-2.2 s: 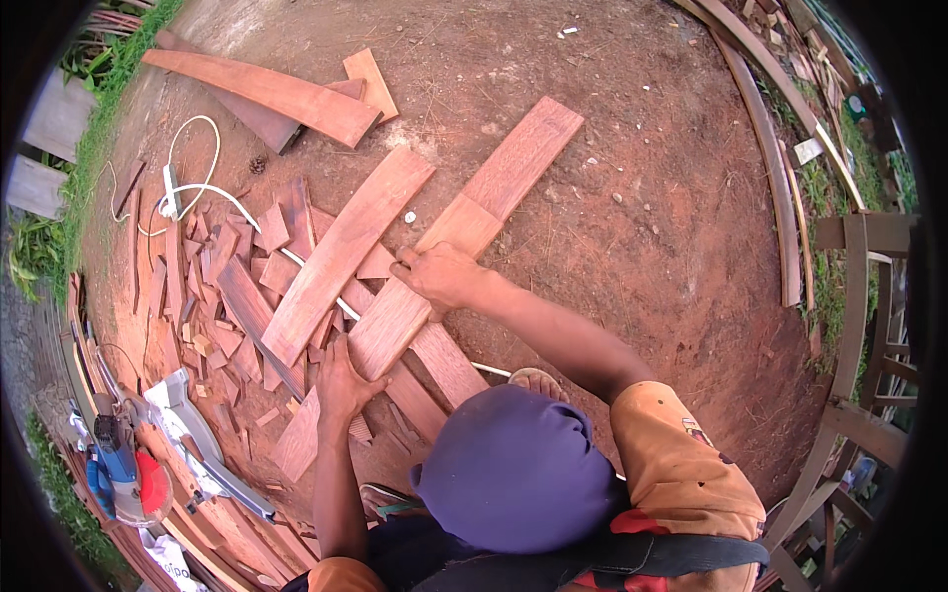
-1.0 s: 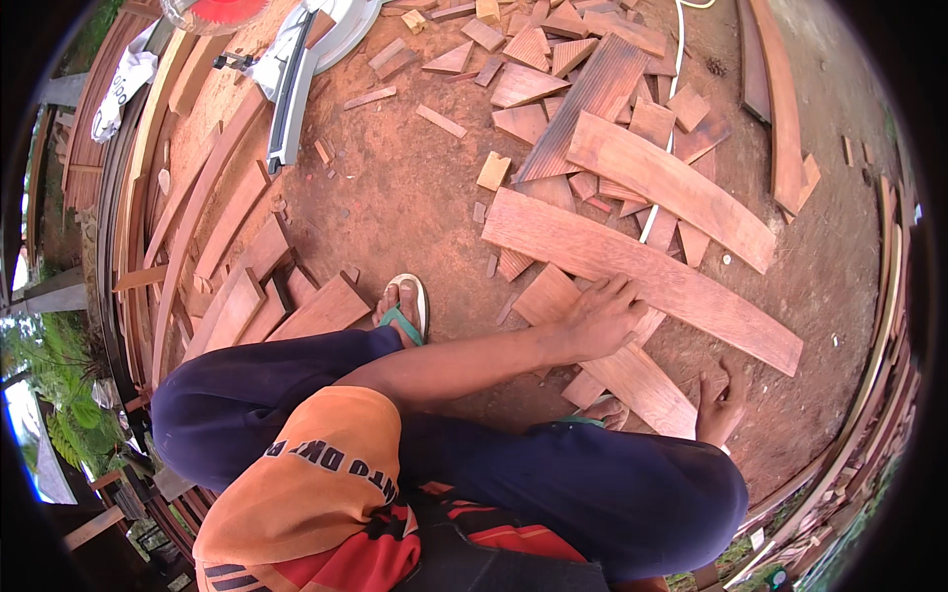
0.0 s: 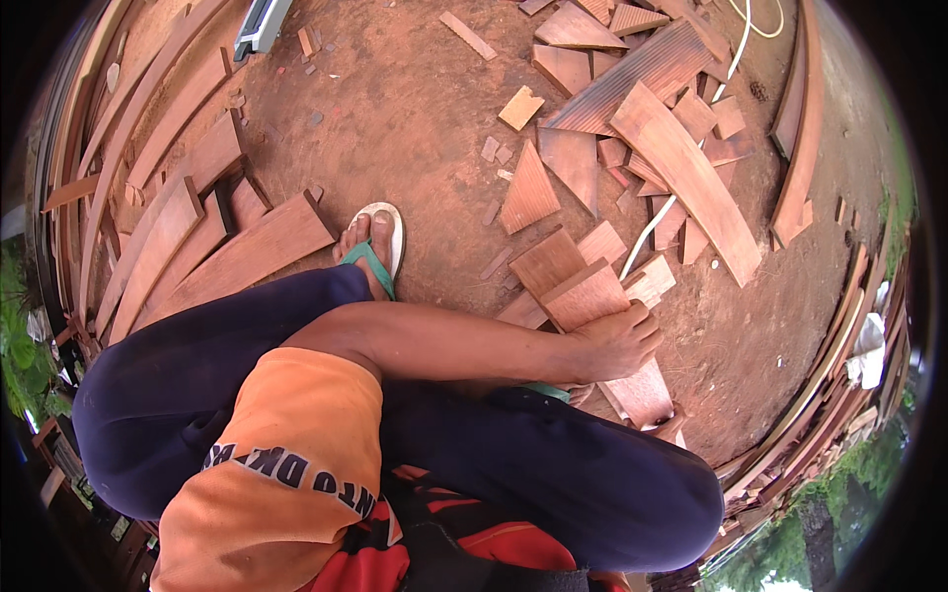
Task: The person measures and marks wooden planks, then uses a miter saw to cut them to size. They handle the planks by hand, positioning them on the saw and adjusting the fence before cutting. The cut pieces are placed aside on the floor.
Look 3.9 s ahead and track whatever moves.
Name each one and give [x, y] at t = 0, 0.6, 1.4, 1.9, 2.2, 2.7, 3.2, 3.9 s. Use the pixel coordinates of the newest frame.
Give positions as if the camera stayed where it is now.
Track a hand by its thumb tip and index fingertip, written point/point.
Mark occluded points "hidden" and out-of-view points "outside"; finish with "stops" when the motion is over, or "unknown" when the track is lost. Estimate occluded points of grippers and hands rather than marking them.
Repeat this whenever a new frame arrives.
reddish wooden plank: [622, 355] [598, 337] [601, 342] [597, 339] [600, 361] [609, 381] [642, 322] [310, 148]
orange-brown wooden plank: [554, 269] hidden hidden hidden [630, 345] [614, 358] hidden hidden
left hand: [619, 361]/[638, 331] [598, 331]/[611, 314] [599, 330]/[610, 318] [591, 331]/[606, 313] [582, 337]/[566, 301] [572, 327]/[563, 275] [617, 324]/[565, 255] [202, 242]/[204, 241]
right hand: [632, 420]/[676, 402] [614, 413]/[660, 392] [618, 418]/[660, 394] [611, 420]/[654, 394] [600, 413]/[649, 394] [610, 422]/[597, 412] [713, 383]/[698, 367] [538, 307]/[535, 313]

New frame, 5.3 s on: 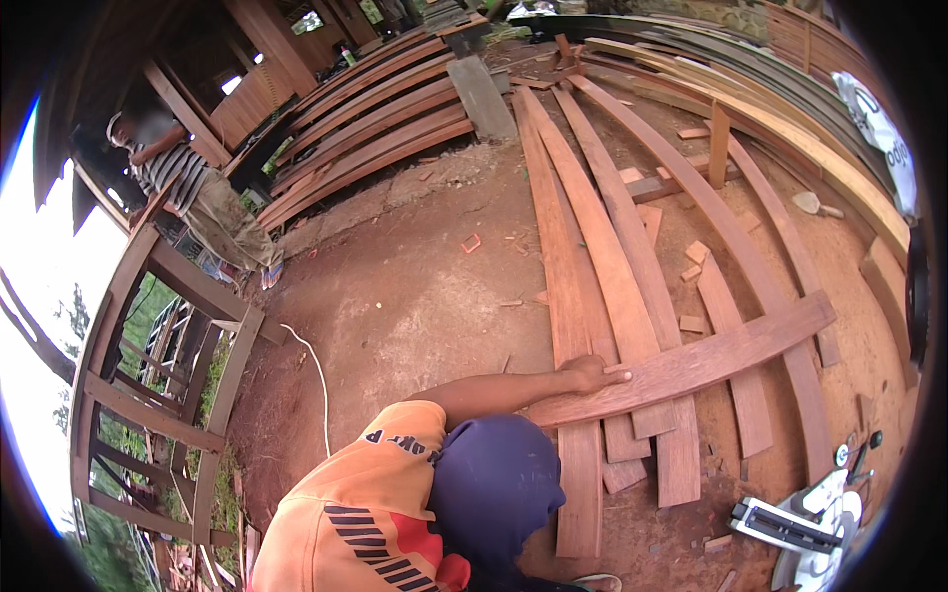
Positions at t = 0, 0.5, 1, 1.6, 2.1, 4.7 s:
reddish wooden plank: [684, 370] [691, 348] [687, 343] [686, 340] [687, 332] [675, 306]
orange-brown wooden plank: hidden [694, 371] [691, 364] [687, 364] [688, 355] [675, 326]
miter saw with blue handle: [815, 533] [815, 533] [840, 536] [839, 538] [835, 536] [837, 529]
left hand: [626, 375]/[592, 378] [598, 362]/[569, 370] [596, 362]/[566, 373] [594, 358]/[570, 372] [585, 355]/[566, 372] [572, 347]/[556, 352]
right hand: outside [707, 567]/[705, 577] [721, 500]/[733, 491] [712, 521]/[716, 519] outside/[687, 582] outside

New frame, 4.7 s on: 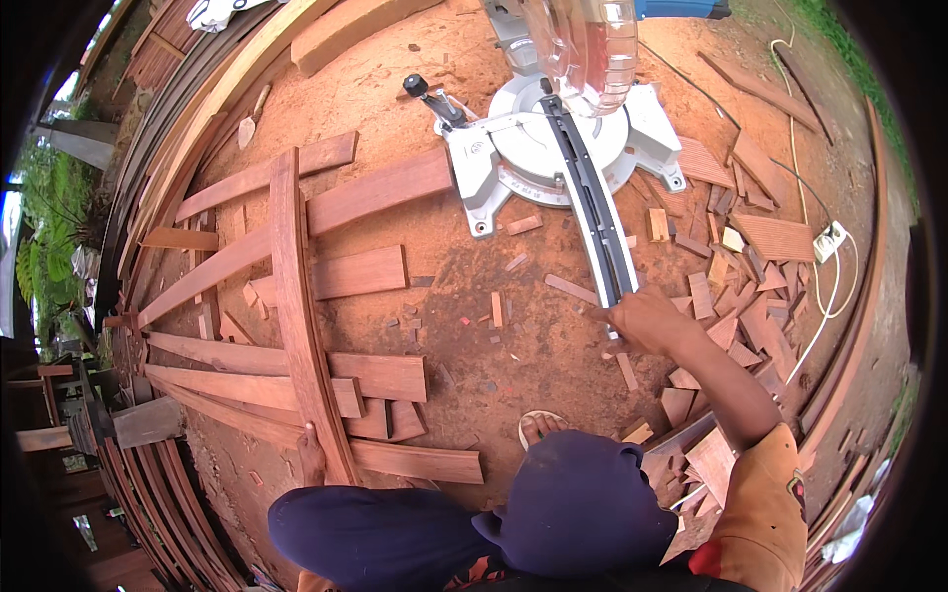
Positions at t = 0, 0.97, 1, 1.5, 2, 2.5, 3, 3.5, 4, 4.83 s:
reddish wooden plank: [295, 311] [452, 363] [459, 368] [490, 211] [504, 163] [504, 152] [494, 150] [486, 150] [515, 141] [471, 148]
orange-brown wooden plank: [314, 311] [434, 341] [442, 343] hidden hidden hidden hidden hidden hidden hidden
miter saw with blue handle: [563, 107] [574, 67] stops
left hand: [313, 422]/[324, 428] [337, 444]/[324, 430] [336, 444]/[322, 429] [366, 256]/[350, 253] [386, 189]/[370, 195] [387, 186]/[366, 180] [387, 184]/[368, 174] [399, 215]/[388, 153] [393, 212]/[387, 154] [439, 190]/[401, 145]
right hand: [610, 347]/[592, 316] [436, 402]/[441, 392] [445, 401]/[448, 397] [531, 207]/[521, 227] [540, 158]/[530, 184] [549, 146]/[536, 167] [549, 144]/[539, 159] [547, 140]/[536, 152] [538, 141]/[526, 150] [518, 338]/[500, 324]

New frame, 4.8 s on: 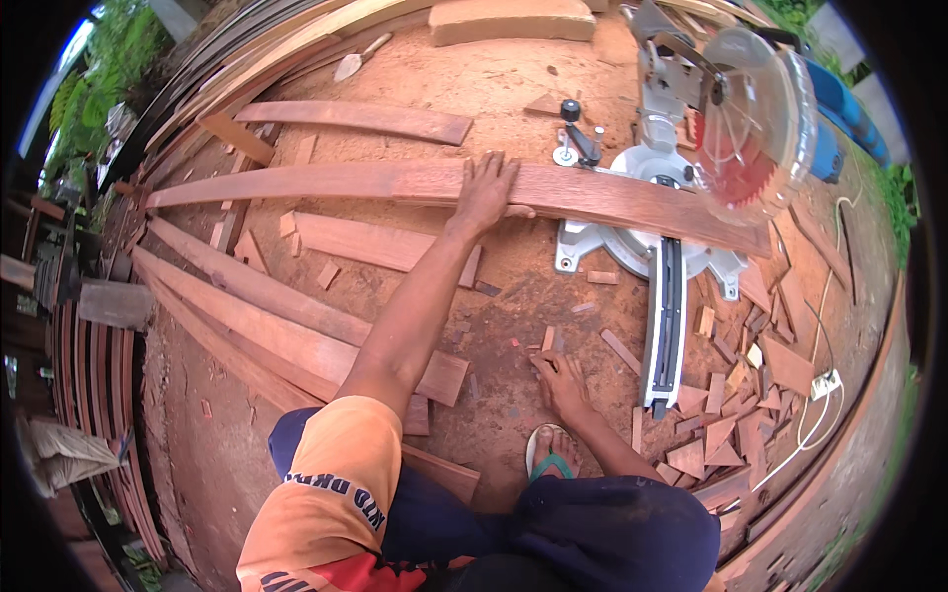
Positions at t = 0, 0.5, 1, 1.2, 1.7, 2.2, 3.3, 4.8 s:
miter saw with blue handle: [689, 160] [689, 160] [710, 184] [709, 202] [713, 214] [745, 201] [737, 183] [711, 226]
short pencil: [529, 348] [550, 395] stops
left hand: [533, 217]/[514, 158] [523, 217]/[505, 157] [532, 218]/[515, 158] [531, 217]/[511, 158] [627, 246]/[621, 210] [628, 222]/[622, 208] [617, 225]/[619, 210] [610, 224]/[618, 211]
right hand: [545, 379]/[535, 361] [826, 160]/[846, 127] [829, 165]/[837, 118] [824, 264]/[847, 188] [841, 262]/[860, 202] unknown

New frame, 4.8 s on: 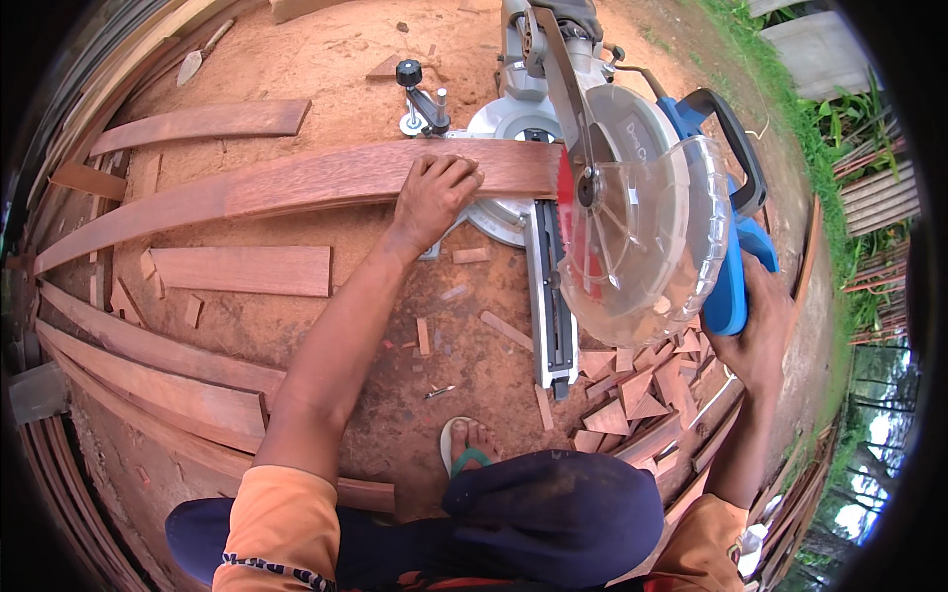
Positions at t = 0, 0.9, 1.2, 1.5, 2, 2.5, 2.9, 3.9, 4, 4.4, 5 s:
miter saw with blue handle: [592, 185] [588, 190] [589, 186] [588, 188] [592, 190] [587, 196] [587, 198] [589, 197] [594, 181] [607, 130] [592, 108]
left hand: [469, 192]/[477, 176] [408, 210]/[407, 155] [410, 205]/[407, 153] [414, 205]/[408, 156] [414, 206]/[414, 156] [412, 206]/[408, 158] [411, 204]/[409, 156] [413, 203]/[408, 155] [411, 201]/[404, 153] [422, 198]/[414, 161] [426, 180]/[425, 163]
right hand: [709, 306]/[729, 247] [712, 316]/[735, 253] [713, 320]/[736, 253] [709, 320]/[738, 251] [718, 322]/[738, 258] [713, 321]/[727, 259] [714, 321]/[727, 261] [713, 319]/[726, 261] [736, 292]/[773, 236] unknown

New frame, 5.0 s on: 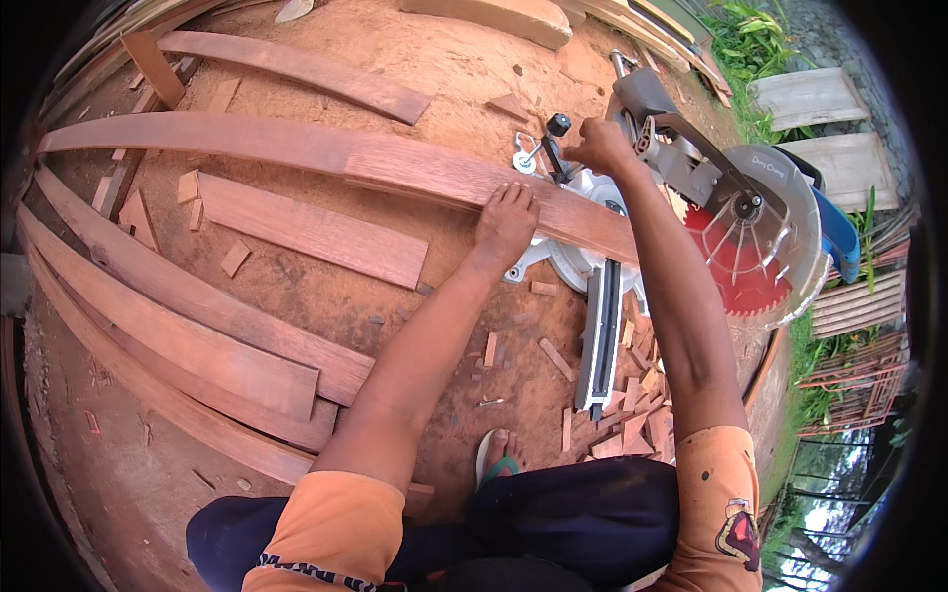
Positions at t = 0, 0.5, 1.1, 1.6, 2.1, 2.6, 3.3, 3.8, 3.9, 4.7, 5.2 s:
reddish wooden plank: [526, 197] [529, 199] [532, 201] [532, 203] [538, 205] [563, 220] stops
hold-down screw clamp with black knob: [548, 145] [547, 144] [547, 135] [553, 126] [575, 60] [539, 201] [533, 299] [551, 310] [542, 306] [548, 347] [584, 341]
left hand: [529, 216]/[531, 201] [529, 217]/[532, 203] [520, 221]/[528, 198] [519, 222]/[527, 195] [524, 188]/[509, 162] [479, 246]/[433, 173] [540, 335]/[526, 310] [546, 332]/[538, 324] [542, 336]/[540, 317] [542, 379]/[534, 311] [560, 378]/[575, 309]
right hand: [563, 155]/[586, 149] [557, 172]/[575, 170] [566, 162]/[574, 153] [568, 152]/[577, 153] [591, 106]/[585, 118] [558, 255]/[548, 265] [625, 284]/[559, 304] [635, 337]/[603, 291] [638, 338]/[609, 302] [551, 386]/[531, 355] [557, 379]/[549, 342]

